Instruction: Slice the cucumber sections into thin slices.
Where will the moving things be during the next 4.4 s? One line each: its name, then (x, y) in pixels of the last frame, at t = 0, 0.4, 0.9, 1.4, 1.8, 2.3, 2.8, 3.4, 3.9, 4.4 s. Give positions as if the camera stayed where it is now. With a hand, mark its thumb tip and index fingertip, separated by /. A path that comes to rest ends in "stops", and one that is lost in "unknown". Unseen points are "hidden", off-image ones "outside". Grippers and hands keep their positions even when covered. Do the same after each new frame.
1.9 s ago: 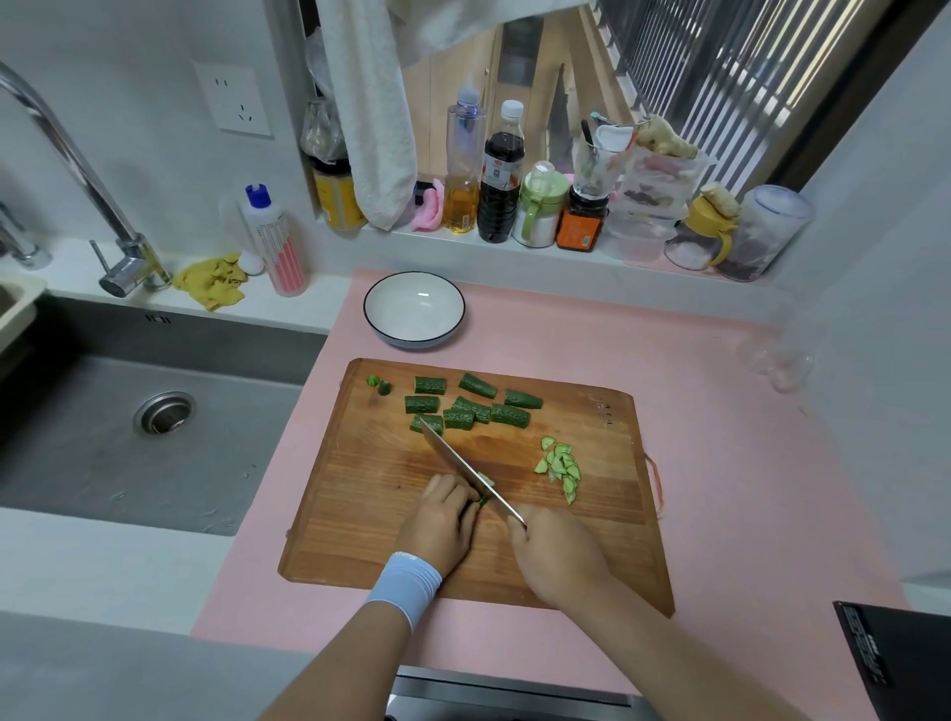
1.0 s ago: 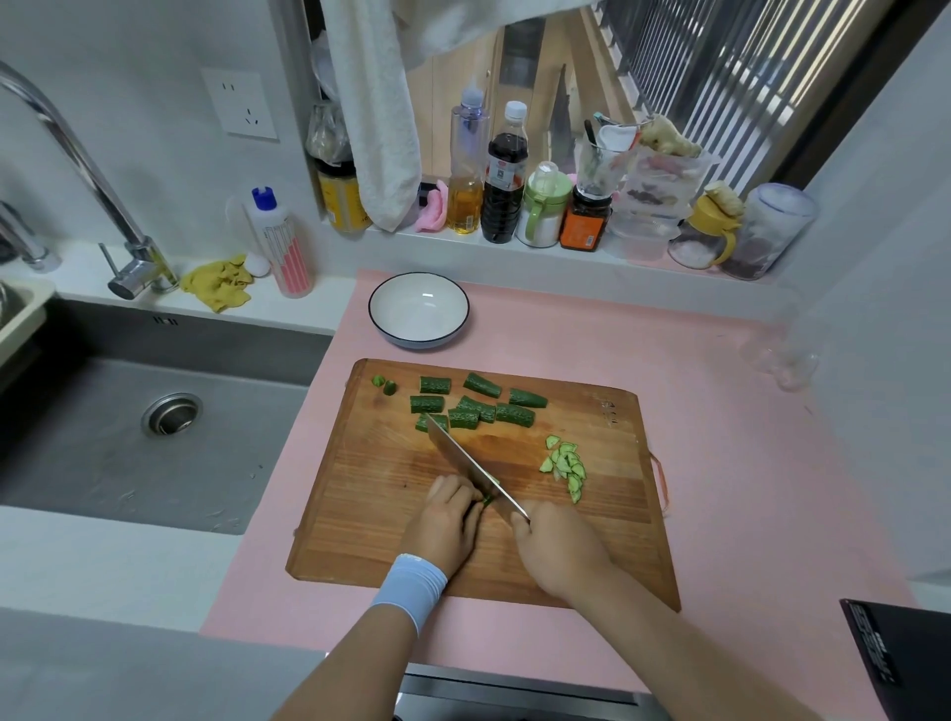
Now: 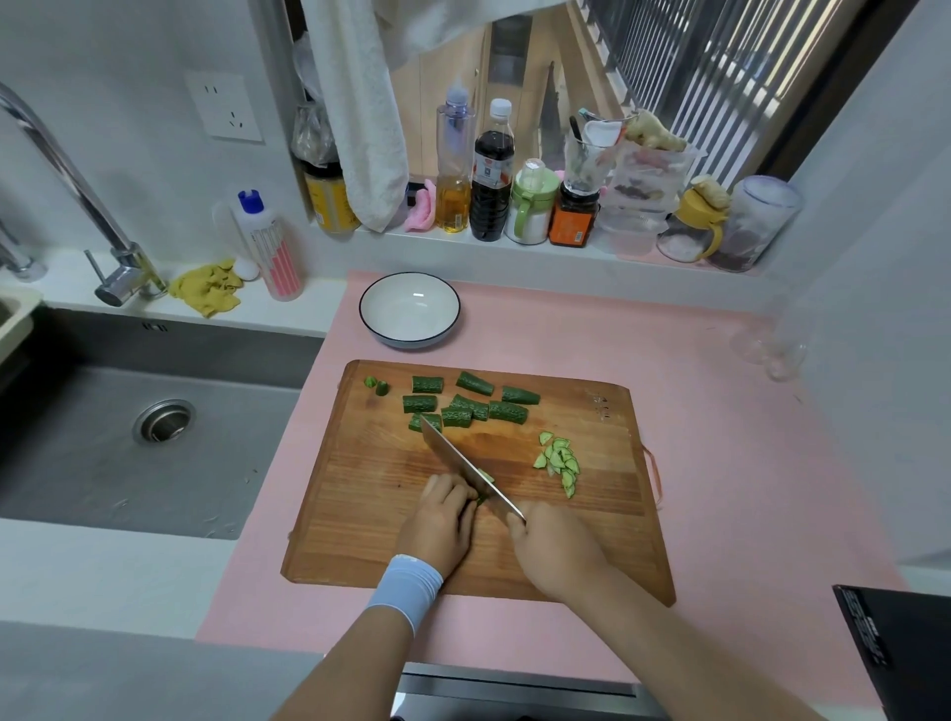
right hand: (511, 513)/(518, 540) (526, 527)/(536, 561) (506, 513)/(505, 537) (519, 522)/(528, 556) (515, 520)/(524, 552) (506, 516)/(503, 536) (516, 523)/(527, 558) (500, 511)/(496, 526) (518, 527)/(529, 559) (501, 512)/(509, 539)

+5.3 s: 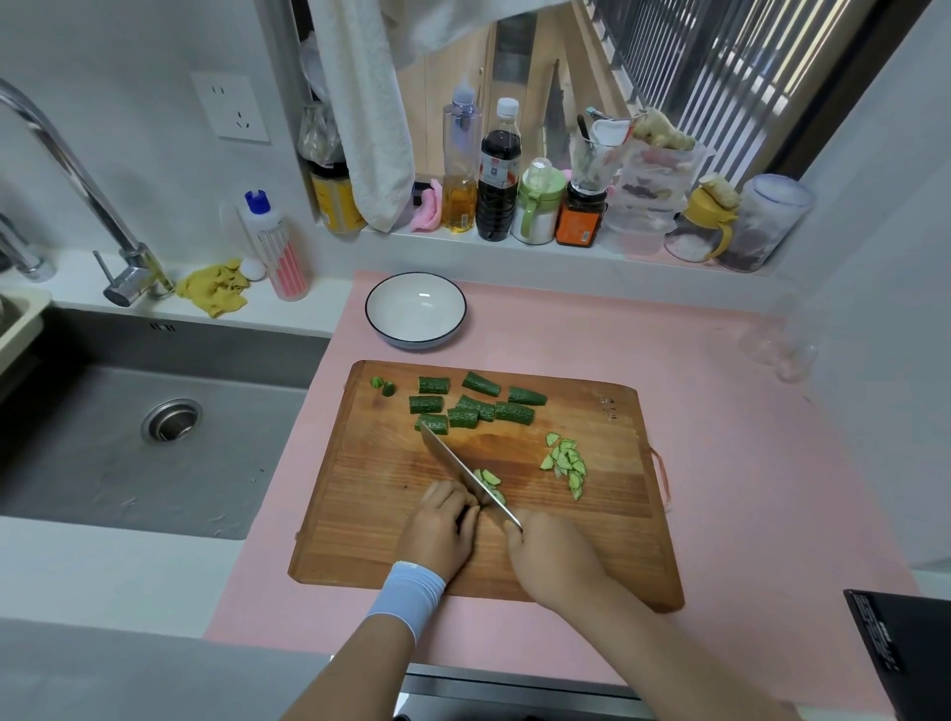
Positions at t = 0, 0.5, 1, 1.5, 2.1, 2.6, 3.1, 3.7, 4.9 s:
steel cleaver: (470, 479) (473, 483) (480, 489) (466, 474) (482, 493) (463, 476) (473, 491) (463, 479) (462, 477)
right hand: (507, 519)/(506, 541) (513, 521)/(513, 550) (522, 530)/(527, 564) (505, 515)/(502, 532) (524, 537)/(534, 571) (502, 515)/(500, 532) (516, 534)/(526, 568) (503, 517)/(500, 536) (501, 517)/(500, 535)

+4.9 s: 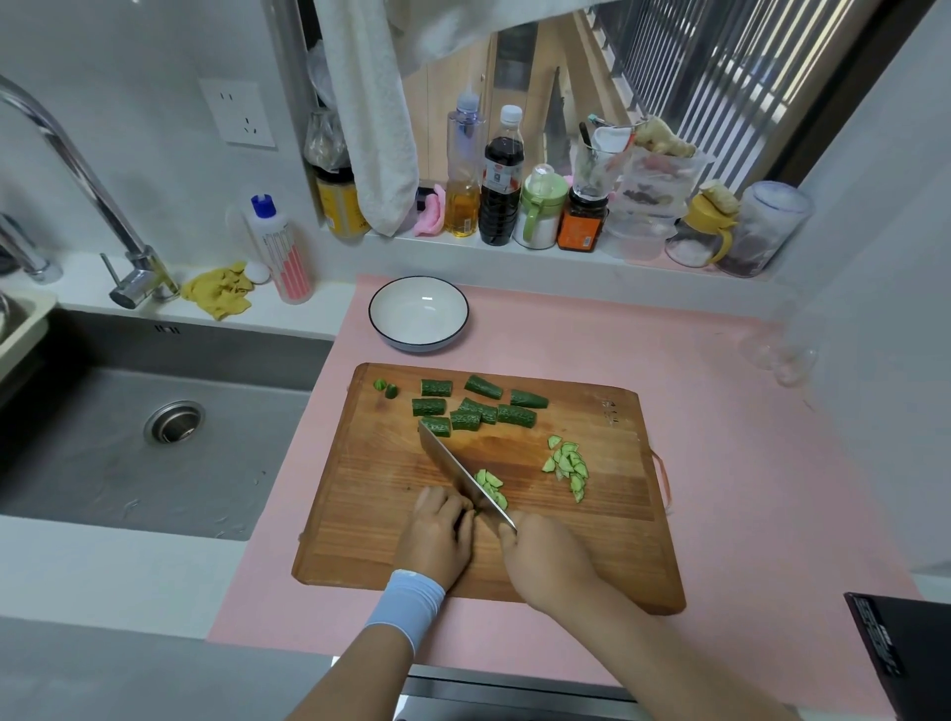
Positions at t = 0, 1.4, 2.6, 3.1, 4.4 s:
right hand: (504, 519)/(502, 537) (508, 528)/(517, 556) (511, 531)/(519, 563) (507, 532)/(510, 557) (508, 536)/(510, 562)

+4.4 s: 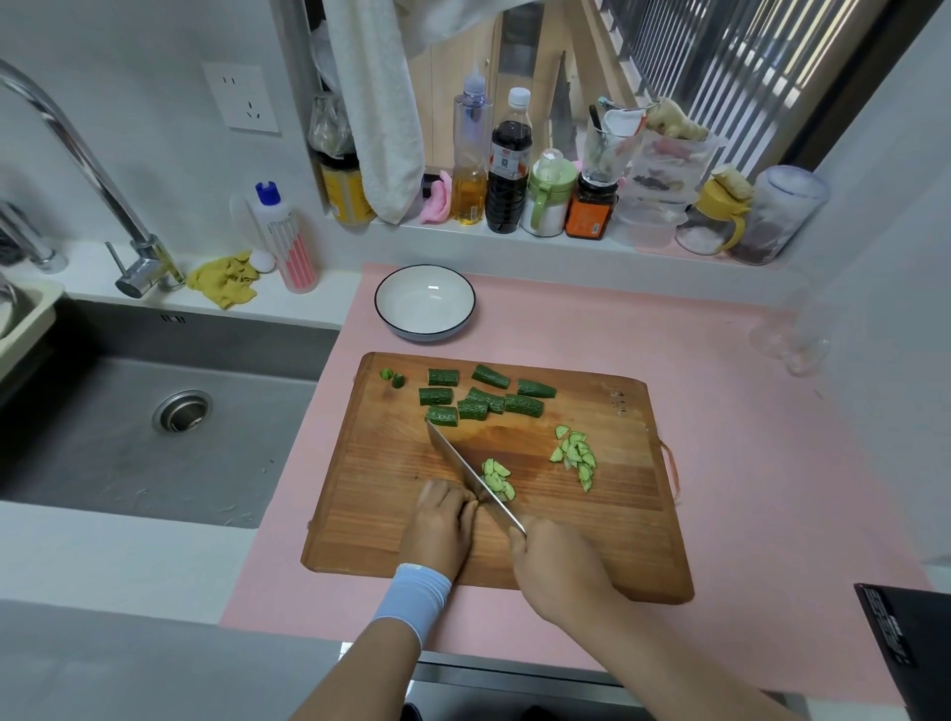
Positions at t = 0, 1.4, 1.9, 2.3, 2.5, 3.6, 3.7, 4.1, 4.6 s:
steel cleaver: (474, 480) (560, 482) (558, 478) (546, 478) (535, 477) (582, 437) (584, 436) (538, 484) (591, 431)
bunch of thin cucumber slices: (498, 479) (536, 458) (539, 456) (524, 453) (503, 451) (549, 455) (552, 452) (560, 451) (560, 451)
left hand: (469, 498)/(469, 502) (531, 463)/(524, 459) (503, 452)/(516, 467) (496, 457)/(539, 454) (471, 446)/(510, 448) (551, 486)/(552, 461) (549, 474)/(554, 437) (455, 458)/(468, 441) (510, 415)/(519, 392)
right hand: (517, 525)/(519, 550) (579, 490)/(565, 478) (585, 486)/(572, 476) (574, 485)/(564, 480) (572, 486)/(561, 480) (619, 486)/(624, 516) (622, 487)/(627, 517) (577, 525)/(578, 556) (624, 476)/(628, 507)

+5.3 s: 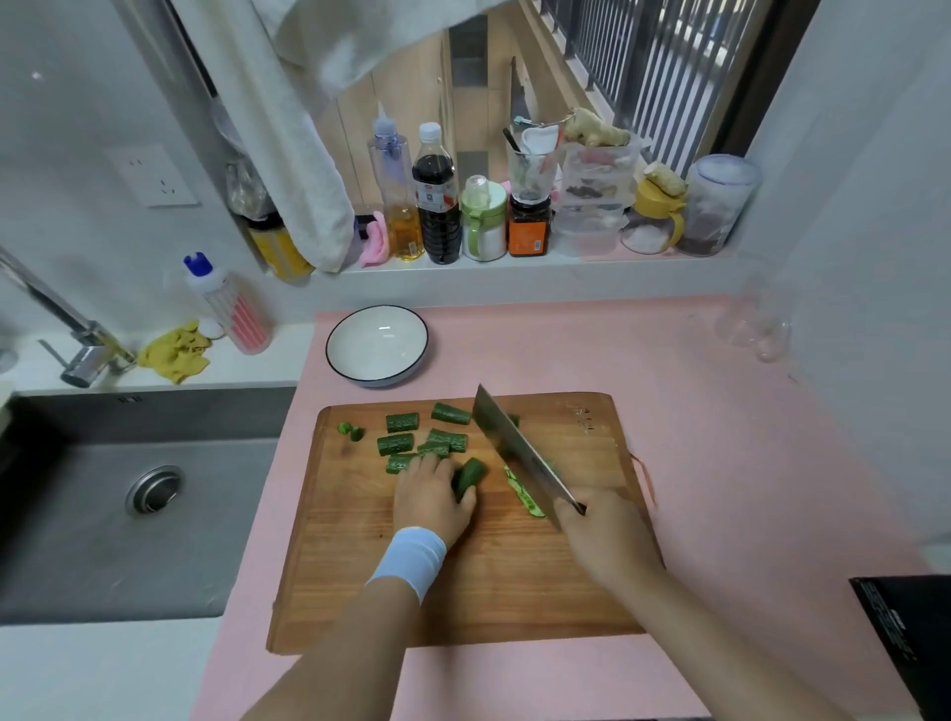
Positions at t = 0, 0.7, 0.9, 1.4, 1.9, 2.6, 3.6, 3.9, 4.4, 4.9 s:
steel cleaver: (523, 456) (466, 532) (464, 533) (454, 540) (460, 533) (447, 524) (441, 516) (443, 528) (453, 532) (442, 525)
dark green cucumber section: (468, 477) (447, 530) (445, 533) stops
left hand: (472, 483)/(456, 469) (444, 547)/(444, 540) stops
right hand: (562, 499)/(566, 531) (524, 566)/(539, 595) (517, 565)/(526, 589) (509, 573)/(501, 573) (511, 569)/(514, 593) (495, 562)/(479, 548) (491, 555)/(483, 567) (495, 566)/(481, 558) (506, 573)/(503, 595) (490, 562)/(475, 553)

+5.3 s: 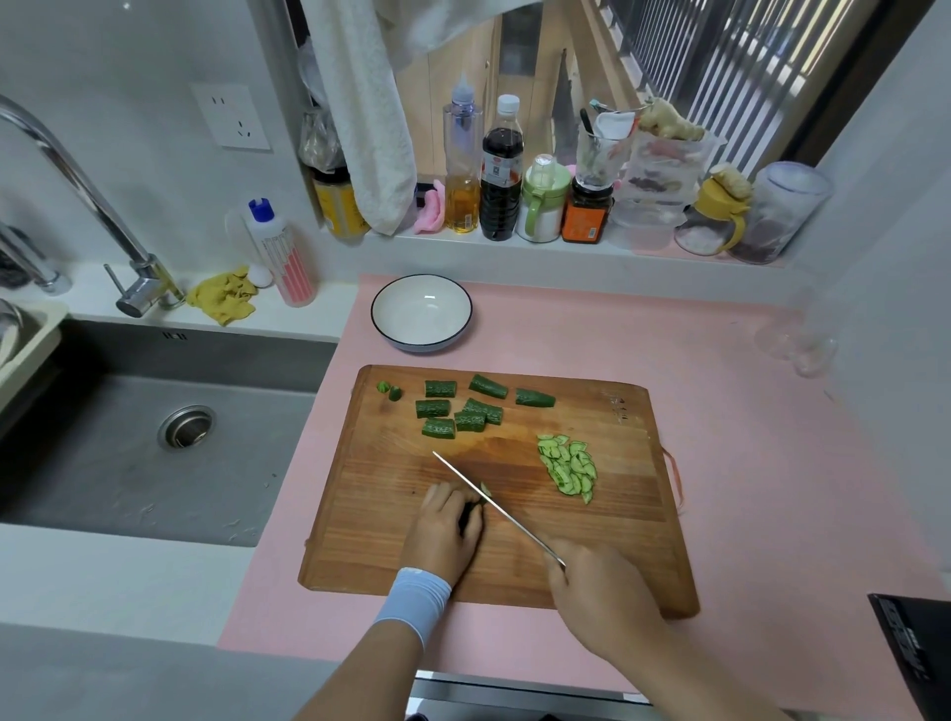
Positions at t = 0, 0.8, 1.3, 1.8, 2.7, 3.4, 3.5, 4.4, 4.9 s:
steel cleaver: (499, 508) (476, 492) (488, 500) (476, 485) (479, 491) (489, 504) (491, 506) (472, 493) (486, 507)
right hand: (548, 550)/(536, 552) (525, 534)/(510, 526) (538, 547)/(544, 576) (523, 528)/(523, 548) (529, 536)/(537, 563) (541, 547)/(550, 579) (543, 551)/(550, 583) (521, 536)/(519, 552) (536, 550)/(547, 583)

